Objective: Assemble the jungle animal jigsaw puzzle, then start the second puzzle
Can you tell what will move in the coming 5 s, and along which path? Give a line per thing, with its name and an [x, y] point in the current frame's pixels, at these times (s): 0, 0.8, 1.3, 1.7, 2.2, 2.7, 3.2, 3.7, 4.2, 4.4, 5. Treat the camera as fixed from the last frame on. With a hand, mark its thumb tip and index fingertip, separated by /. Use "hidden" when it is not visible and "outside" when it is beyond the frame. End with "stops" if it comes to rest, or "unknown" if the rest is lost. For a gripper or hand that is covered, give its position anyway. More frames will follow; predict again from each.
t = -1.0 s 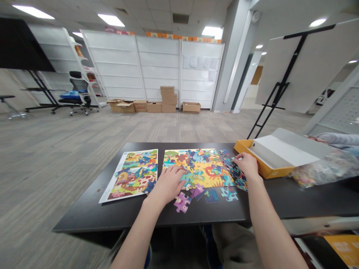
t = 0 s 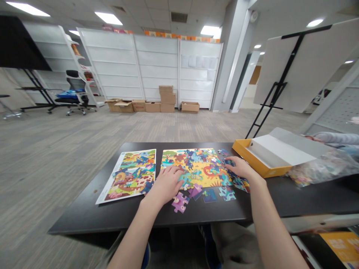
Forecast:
teal and blue puzzle piece: hidden hidden hidden [246, 184] [245, 179] [197, 169] [129, 165] [98, 186] [104, 186] [108, 185] [115, 183]
left hand: [182, 180]/[184, 175] [182, 180]/[184, 175] [192, 182]/[193, 178] [198, 182]/[198, 182] [193, 181]/[194, 183] [203, 179]/[199, 163] [140, 167]/[135, 161] [110, 183]/[108, 183] [119, 182]/[114, 184] [121, 182]/[117, 184] [127, 180]/[120, 184]
right hand: [226, 165]/[225, 160] [237, 157]/[234, 156] [262, 181]/[259, 179] [246, 190]/[241, 181] [246, 187]/[245, 180] [200, 172]/[206, 170] [190, 159]/[194, 163] [198, 154]/[202, 159] [202, 155]/[207, 159] [205, 156]/[208, 160] [213, 157]/[215, 161]

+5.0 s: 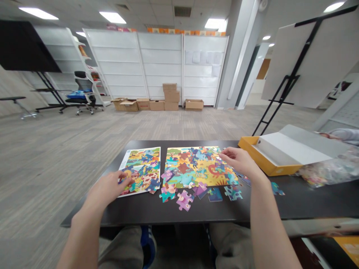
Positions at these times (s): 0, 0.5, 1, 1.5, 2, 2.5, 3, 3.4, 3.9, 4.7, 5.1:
teal and blue puzzle piece: [122, 179] hidden hidden hidden [190, 176] [190, 175] hidden hidden hidden hidden hidden
teal and green puzzle piece: hidden hidden hidden hidden hidden hidden hidden hidden [229, 172] [215, 171] [215, 169]
left hand: [133, 177]/[127, 180] [154, 173]/[153, 171] [194, 186]/[194, 179] [187, 184]/[187, 179] [187, 181]/[187, 177] [183, 176]/[188, 176] [189, 177]/[192, 175] [199, 178]/[199, 174] [203, 178]/[202, 175] [201, 183]/[201, 177] [199, 180]/[199, 171]
right hand: [218, 156]/[221, 159] [229, 168]/[230, 167] [241, 174]/[235, 169] [236, 168]/[234, 165] [195, 175]/[201, 169] [209, 172]/[202, 168] [204, 176]/[198, 168] [229, 176]/[229, 168] [230, 179]/[226, 170] [216, 177]/[212, 167] [216, 175]/[211, 168]

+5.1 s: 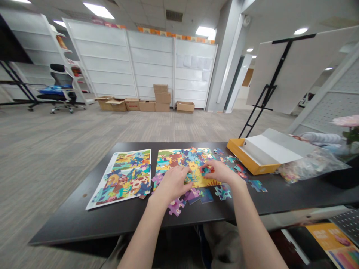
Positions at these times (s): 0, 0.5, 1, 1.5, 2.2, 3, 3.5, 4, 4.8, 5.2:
teal and green puzzle piece: [206, 170] [192, 167] [193, 170] [180, 174] [138, 166] [101, 190] [101, 186] [178, 180] [119, 188] [124, 183]
left hand: [190, 182]/[190, 173] [190, 181]/[191, 173] [194, 173]/[195, 166] [181, 177]/[183, 174] [145, 163]/[145, 162] [114, 189]/[108, 184] [108, 192]/[106, 181] [175, 187]/[178, 184] [128, 195]/[125, 185] [133, 188]/[128, 180]
right hand: [206, 176]/[202, 170] [197, 166]/[195, 166] [209, 170]/[208, 166] [218, 174]/[218, 172] [218, 181]/[213, 176] [201, 156]/[202, 159] [198, 157]/[199, 159] [198, 156]/[199, 159] [213, 154]/[213, 157] [213, 159]/[214, 161]

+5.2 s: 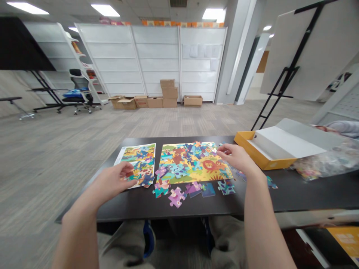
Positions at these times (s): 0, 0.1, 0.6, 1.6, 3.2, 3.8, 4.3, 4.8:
teal and green puzzle piece: [129, 175] [138, 171] [197, 175] [199, 174] [199, 177] stops
left hand: [136, 180]/[132, 172] [147, 178]/[144, 169] [198, 183]/[198, 173] [201, 181]/[199, 176] [155, 182]/[152, 175] [147, 181]/[150, 172] [149, 179]/[150, 174] [150, 179]/[151, 173]
right hand: [217, 153]/[217, 155] [217, 160]/[218, 160] [210, 166]/[209, 166] [201, 171]/[200, 167] [235, 141]/[236, 143] [240, 144]/[239, 146] [215, 146]/[216, 147] [209, 147]/[213, 149]

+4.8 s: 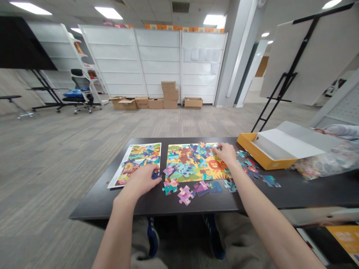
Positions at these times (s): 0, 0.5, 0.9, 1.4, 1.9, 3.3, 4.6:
light teal patterned puzzle piece: [219, 148] [219, 147] [214, 142] [218, 162] [232, 169] hidden hidden
left hand: [159, 177]/[159, 171] [160, 177]/[159, 171] [163, 171]/[162, 167] [217, 176]/[216, 170] [221, 178]/[216, 170] [225, 177]/[223, 177] [203, 178]/[203, 173]
right hand: [214, 148]/[218, 149] [216, 148]/[218, 147] [215, 144]/[216, 143] [217, 166]/[219, 164] [233, 175]/[230, 169] [243, 153]/[241, 154] [221, 156]/[221, 150]

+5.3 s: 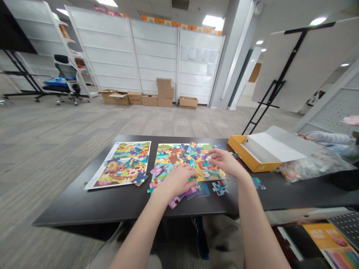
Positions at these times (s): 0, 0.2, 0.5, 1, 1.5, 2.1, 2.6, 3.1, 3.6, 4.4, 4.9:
multicolored puzzle piece: [208, 157] [203, 165] [198, 169] [198, 172] [203, 174] [204, 174] [202, 174] stops
left hand: [196, 182]/[197, 180] [191, 180]/[191, 177] [187, 179]/[186, 173] [197, 181]/[196, 172] [197, 181]/[198, 176] [198, 181]/[199, 179] [190, 180]/[191, 169] [194, 177]/[194, 170] [195, 179]/[194, 170] [153, 169]/[155, 169] [190, 204]/[184, 189]
right hand: [209, 160]/[208, 157] [204, 167]/[202, 165] [200, 170]/[200, 169] [203, 170]/[202, 168] [211, 176]/[208, 172] [211, 176]/[207, 172] [202, 171]/[204, 171] [200, 174]/[201, 172] [203, 175]/[201, 173] [202, 173]/[202, 171] [200, 170]/[201, 169]

